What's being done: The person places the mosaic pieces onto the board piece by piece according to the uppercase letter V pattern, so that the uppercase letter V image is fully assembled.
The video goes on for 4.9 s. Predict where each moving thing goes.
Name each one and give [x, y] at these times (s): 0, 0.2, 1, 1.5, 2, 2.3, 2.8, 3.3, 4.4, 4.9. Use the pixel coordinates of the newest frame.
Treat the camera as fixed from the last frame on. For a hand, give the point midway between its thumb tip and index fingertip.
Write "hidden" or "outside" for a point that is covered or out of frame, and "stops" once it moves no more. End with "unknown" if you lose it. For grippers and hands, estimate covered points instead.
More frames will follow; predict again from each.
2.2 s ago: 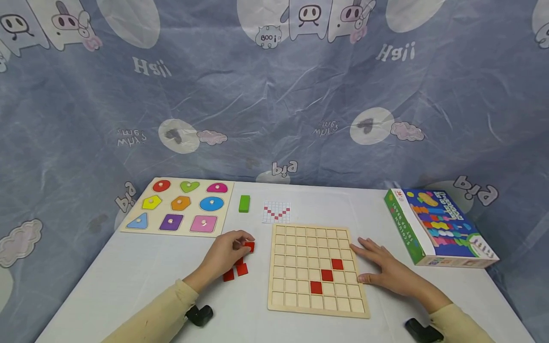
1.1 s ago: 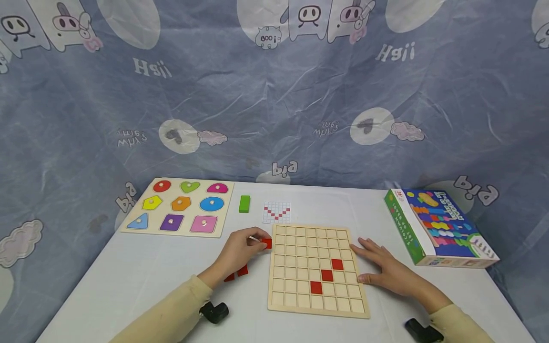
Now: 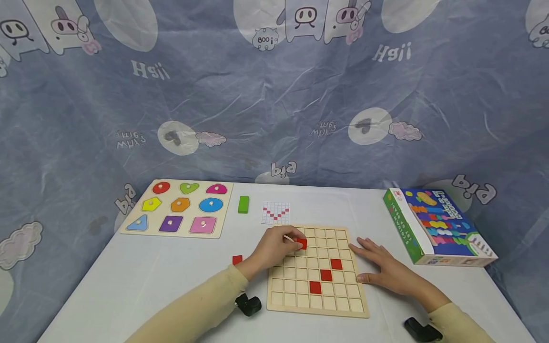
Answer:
red square mosaic tile: [302, 244] [307, 244] [327, 246] [335, 249] [338, 248] [342, 250] [345, 253] stops
left hand: [310, 243] [315, 243] [335, 247] [341, 247] [346, 246] [348, 248] [351, 251] [352, 252] [351, 253] [340, 250]

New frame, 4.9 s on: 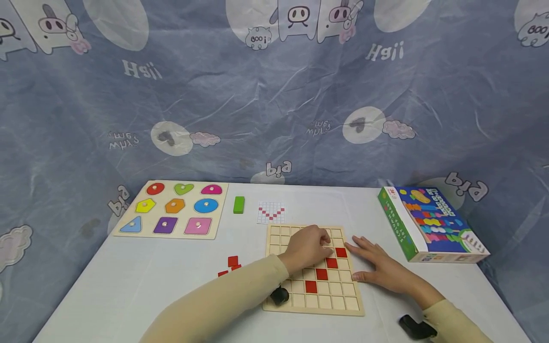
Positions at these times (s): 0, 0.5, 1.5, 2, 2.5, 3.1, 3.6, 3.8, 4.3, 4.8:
left hand: [335, 249] [322, 247] [291, 244] [275, 249] [256, 251] [240, 261] stops

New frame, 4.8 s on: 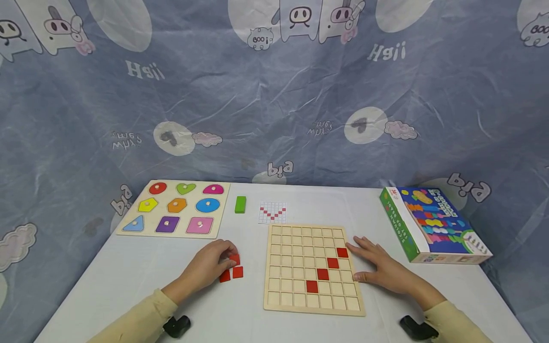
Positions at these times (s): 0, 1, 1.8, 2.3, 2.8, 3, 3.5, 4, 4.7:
red square mosaic tile: [234, 258] [234, 250] [245, 249] [257, 252] [275, 258] [280, 260] [291, 266] [296, 269] [297, 272]
left hand: [242, 262] [242, 252] [253, 251] [265, 252] [282, 259] [288, 261] [298, 265] [303, 268] [305, 272]

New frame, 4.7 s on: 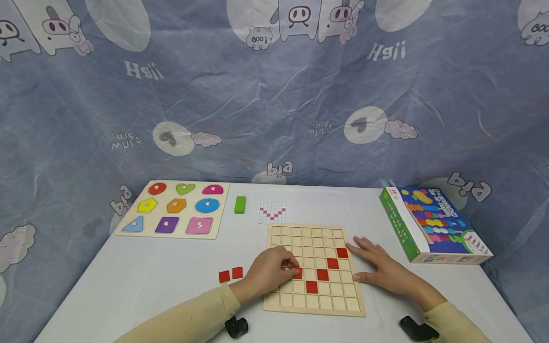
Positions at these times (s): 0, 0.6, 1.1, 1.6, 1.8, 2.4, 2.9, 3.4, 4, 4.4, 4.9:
red square mosaic tile: [238, 272] [238, 272] [238, 272] [238, 272] [238, 272] [238, 272] [238, 272] [238, 272] [238, 267] [237, 265] [235, 256]
left hand: [305, 272] [304, 275] [304, 275] [301, 270] [297, 268] [276, 261] [253, 261] [245, 272] [244, 268] [245, 266] [243, 259]

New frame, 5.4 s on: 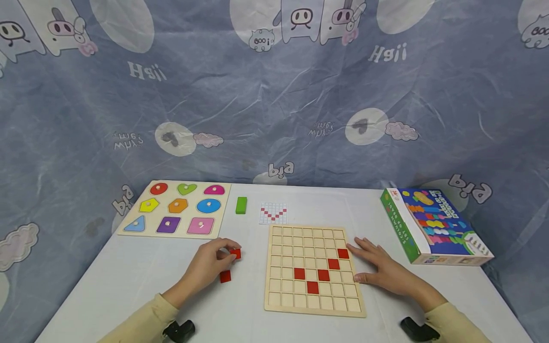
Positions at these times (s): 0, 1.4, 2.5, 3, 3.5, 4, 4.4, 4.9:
red square mosaic tile: [235, 253] [257, 255] [284, 259] stops
left hand: [244, 255] [264, 255] [292, 258] stops

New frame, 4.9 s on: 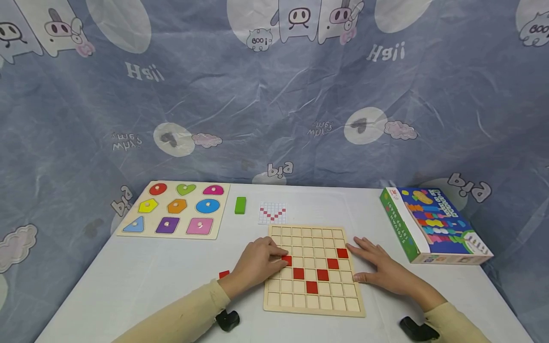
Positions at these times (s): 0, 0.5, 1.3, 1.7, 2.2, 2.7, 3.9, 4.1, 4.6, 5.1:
red square mosaic tile: [224, 274] [224, 274] [224, 274] [224, 274] [224, 274] [224, 272] [223, 265] [222, 260] [229, 256] [241, 255]
left hand: [293, 258] [279, 257] [251, 256] [238, 261] [234, 273] [233, 274] [232, 268] [231, 263] [236, 258] [248, 255]

